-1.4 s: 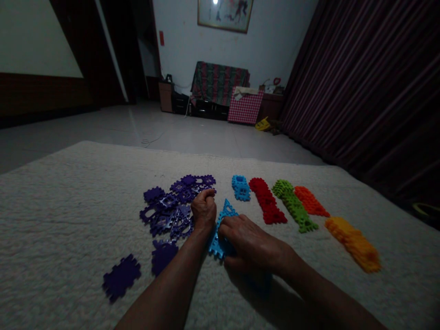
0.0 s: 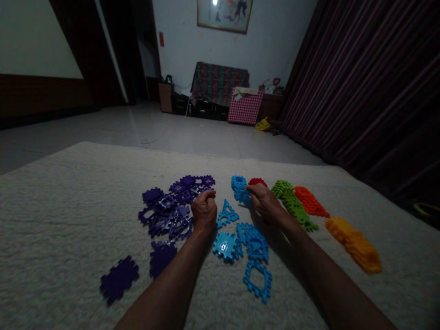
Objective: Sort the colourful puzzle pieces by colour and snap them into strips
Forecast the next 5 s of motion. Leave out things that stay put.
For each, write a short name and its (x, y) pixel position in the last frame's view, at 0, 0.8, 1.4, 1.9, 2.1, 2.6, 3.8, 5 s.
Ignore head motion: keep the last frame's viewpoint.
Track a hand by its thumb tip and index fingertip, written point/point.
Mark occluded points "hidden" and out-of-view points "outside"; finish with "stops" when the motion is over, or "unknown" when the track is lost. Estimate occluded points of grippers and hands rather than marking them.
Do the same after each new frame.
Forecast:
light blue solid square piece: (225, 245) (225, 245) (225, 245) (225, 244) (226, 246) (244, 213) (242, 197) (242, 196)
light blue square frame piece: (234, 252) (234, 252) (234, 252) (234, 252) (234, 252) (234, 252) (234, 252) (249, 207)
right hand: (251, 193)/(242, 191) (249, 194)/(244, 186) (234, 240)/(228, 226) (231, 260)/(224, 241) (234, 259)/(221, 236) (241, 215)/(245, 208) (238, 200)/(244, 191) (255, 210)/(246, 203)

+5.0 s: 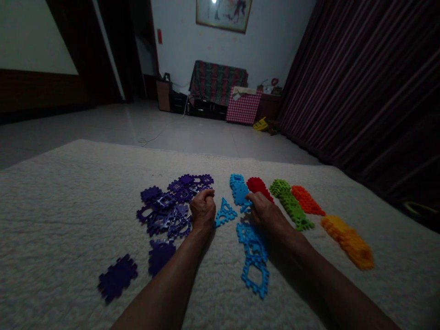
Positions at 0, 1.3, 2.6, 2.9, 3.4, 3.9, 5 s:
light blue square piece with round hole: (255, 248) (255, 248) (232, 239) (233, 240) (234, 239) (253, 217) (243, 204)
right hand: (253, 208)/(244, 202) (246, 197)/(244, 194) (232, 250)/(228, 230) (235, 246)/(232, 233) (234, 243)/(235, 240) (254, 221)/(253, 217) (244, 214)/(236, 198)

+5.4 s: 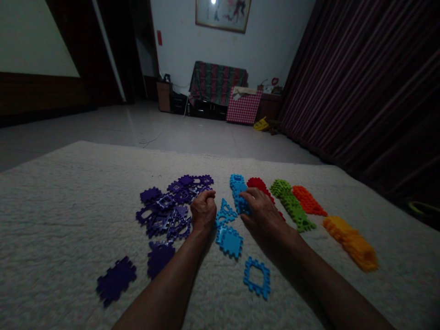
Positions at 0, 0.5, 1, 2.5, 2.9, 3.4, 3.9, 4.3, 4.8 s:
light blue solid square piece: (232, 243) (232, 243) (232, 243) (246, 227) (243, 227) (245, 207) stops
light blue four-pane window piece: (222, 235) (222, 235) (222, 235) (222, 235) (222, 235) (222, 235) (222, 235) (222, 235) (223, 246)
right hand: (245, 214)/(238, 197) (246, 210)/(242, 205) (247, 211)/(242, 207) (253, 235)/(246, 227) (238, 229)/(243, 221) (239, 209)/(245, 200) (239, 209)/(246, 199) (237, 234)/(234, 225) (232, 256)/(228, 241)

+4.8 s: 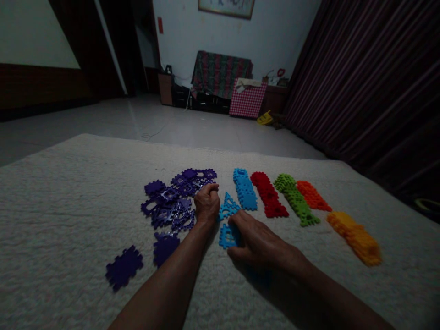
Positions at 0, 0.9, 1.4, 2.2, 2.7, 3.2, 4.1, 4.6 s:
light blue four-pane window piece: (229, 237) (241, 229) (240, 228) (250, 205) (251, 207) (251, 207) (251, 207) hidden
light blue square frame piece: (260, 271) (260, 271) (260, 271) (260, 271) (260, 271) (248, 264) (249, 235) (254, 210)
right hand: (235, 248)/(231, 233) (248, 239)/(238, 224) (244, 238)/(233, 224) (252, 213)/(242, 200) (255, 234)/(249, 223) (263, 278)/(242, 261) (257, 245)/(243, 231) (258, 218)/(249, 203)

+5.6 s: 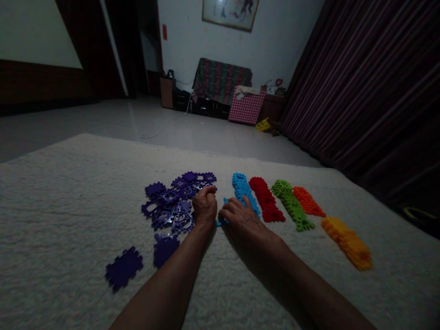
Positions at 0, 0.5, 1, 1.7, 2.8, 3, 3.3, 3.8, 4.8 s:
light blue triangle piece: (223, 216) (249, 227) (250, 222) hidden hidden hidden hidden hidden hidden
light blue triangle piece: hidden (231, 209) (231, 209) (227, 207) (250, 222) (250, 223) (251, 226) (252, 225) (258, 227)
left hand: (209, 195)/(216, 190) (210, 195)/(216, 190) (210, 195)/(216, 190) (210, 195)/(217, 190) (210, 196)/(216, 190) (210, 196)/(216, 190) (210, 196)/(216, 190) (210, 196)/(216, 190) (220, 202)/(226, 198)
right hand: (226, 221)/(220, 220) (257, 236)/(247, 221) (260, 230)/(249, 216) (233, 214)/(228, 215) (262, 227)/(255, 218) (261, 230)/(252, 221) (262, 231)/(252, 221) (261, 230)/(253, 212) (232, 240)/(228, 247)

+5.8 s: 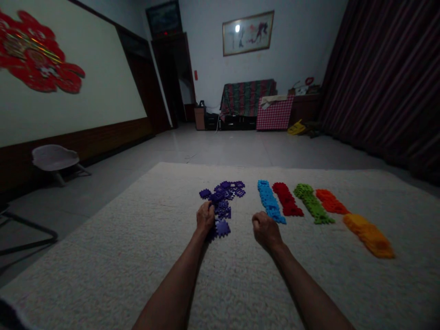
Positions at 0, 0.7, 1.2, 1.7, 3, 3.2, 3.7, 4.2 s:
pile of purple puzzle pieces: (221, 200) (228, 203) (233, 205) (237, 212) (232, 213) (233, 215) (235, 216) (229, 216)
right hand: (257, 219)/(253, 222) (257, 220)/(252, 221) (257, 220)/(252, 222) (258, 220)/(253, 223) (257, 219)/(253, 222) (257, 219)/(252, 222) (258, 220)/(252, 222) (253, 223)/(242, 217)

